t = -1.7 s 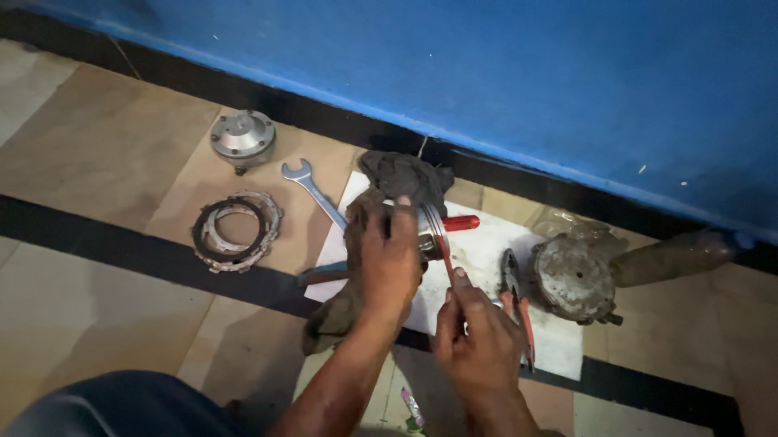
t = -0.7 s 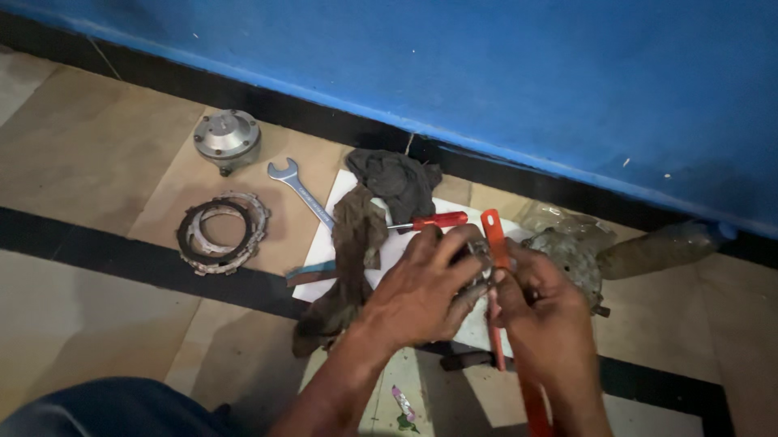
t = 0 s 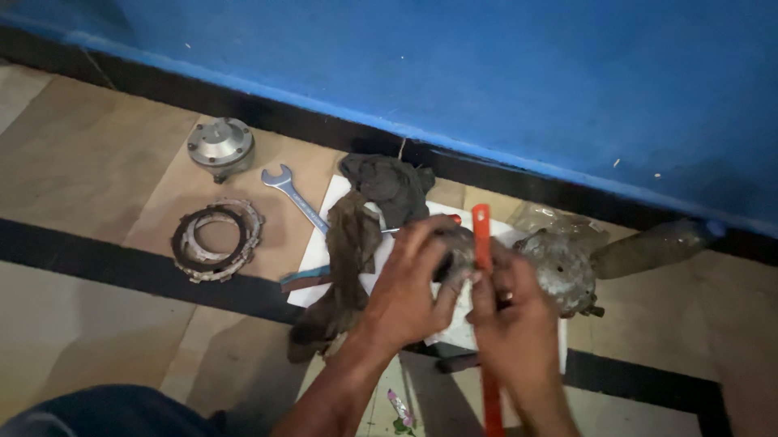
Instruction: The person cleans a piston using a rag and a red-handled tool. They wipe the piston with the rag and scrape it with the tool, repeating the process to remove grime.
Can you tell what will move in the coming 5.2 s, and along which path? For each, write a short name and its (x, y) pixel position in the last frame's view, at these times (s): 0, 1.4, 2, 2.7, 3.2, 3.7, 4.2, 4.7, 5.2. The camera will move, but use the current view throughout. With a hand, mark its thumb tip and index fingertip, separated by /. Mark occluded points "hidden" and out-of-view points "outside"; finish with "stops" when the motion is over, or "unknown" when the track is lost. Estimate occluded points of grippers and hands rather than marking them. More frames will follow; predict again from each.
metal piston: (452, 252) (441, 255) (374, 229) (385, 234) (401, 258) (399, 259) (413, 250) (437, 267) (380, 242)
red-orange hacksaw blade: (487, 323) (474, 324) (440, 316) (438, 306) (430, 308) (440, 318) (450, 328) (473, 333) (417, 310)
left hand: (466, 272)/(462, 245) (425, 238)/(442, 226) (351, 209)/(359, 197) (368, 217)/(372, 199) (390, 235)/(401, 231) (386, 233)/(384, 226) (413, 241)/(403, 232) (442, 268)/(429, 238) (363, 225)/(359, 204)
right hand: (481, 285)/(492, 250) (475, 261)/(477, 234) (424, 306)/(428, 274) (427, 307)/(427, 274) (432, 299)/(433, 268) (423, 290)/(427, 261) (438, 283)/(448, 247) (455, 281)/(461, 246) (410, 311)/(414, 280)

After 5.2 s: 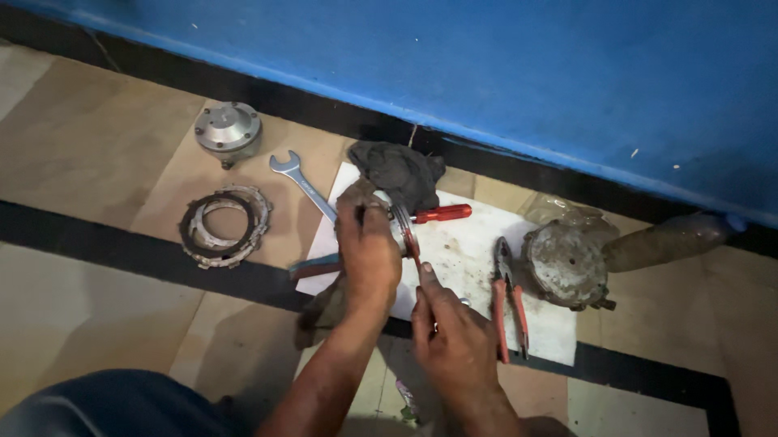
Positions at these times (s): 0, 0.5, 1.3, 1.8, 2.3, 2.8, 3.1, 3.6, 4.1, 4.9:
metal piston: (391, 228) (420, 240) (444, 254) (436, 249) (427, 236) (392, 226) (397, 226) (441, 251) (396, 221) (414, 224)
red-orange hacksaw blade: (429, 297) (449, 321) (484, 318) (471, 318) (455, 321) (417, 301) (422, 301) (472, 319) (473, 312) (468, 319)
left hand: (375, 211)/(370, 189) (417, 220)/(412, 211) (450, 247)/(440, 227) (447, 255)/(433, 224) (429, 231)/(413, 210) (379, 205)/(376, 201) (379, 205)/(379, 196) (448, 245)/(433, 225) (383, 202)/(377, 201) (407, 215)/(404, 192)
right hand: (421, 299)/(426, 267) (444, 280)/(457, 243) (465, 267)/(471, 248) (463, 278)/(469, 244) (450, 288)/(461, 253) (409, 310)/(426, 276) (414, 308)/(428, 280) (463, 278)/(474, 241) (473, 275)/(490, 245) (458, 288)/(475, 254)

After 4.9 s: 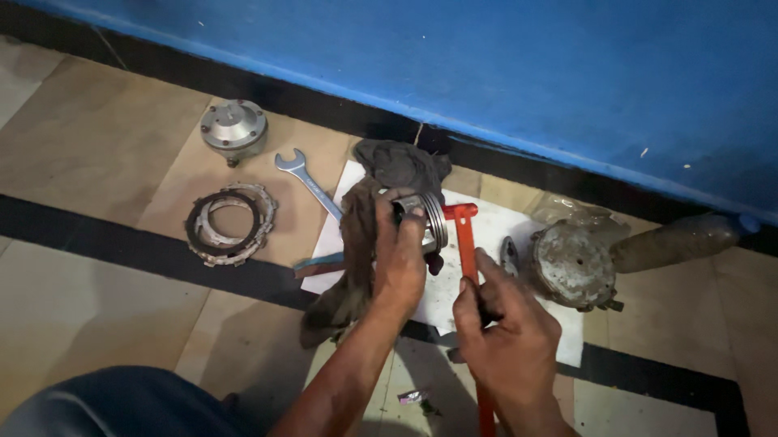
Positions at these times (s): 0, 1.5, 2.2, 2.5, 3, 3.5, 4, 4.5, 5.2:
metal piston: (421, 223) (452, 240) (434, 229) (459, 256) (460, 256) (463, 272) (480, 248) (464, 219) (451, 218)
red-orange hacksaw blade: (475, 319) (497, 320) (479, 320) (504, 324) (503, 323) (525, 335) (522, 312) (508, 301) (486, 283)
left hand: (414, 215)/(410, 191) (471, 265)/(456, 214) (449, 251)/(441, 201) (449, 290)/(471, 245) (456, 282)/(478, 246) (446, 297)/(483, 262) (467, 276)/(491, 232) (464, 259)/(454, 201) (458, 251)/(447, 198)
right hand: (465, 288)/(483, 255) (484, 269)/(494, 237) (468, 272)/(482, 236) (486, 269)/(489, 241) (489, 270)/(491, 240) (498, 277)/(492, 252) (523, 263)/(542, 223) (479, 269)/(474, 254) (490, 269)/(489, 253)

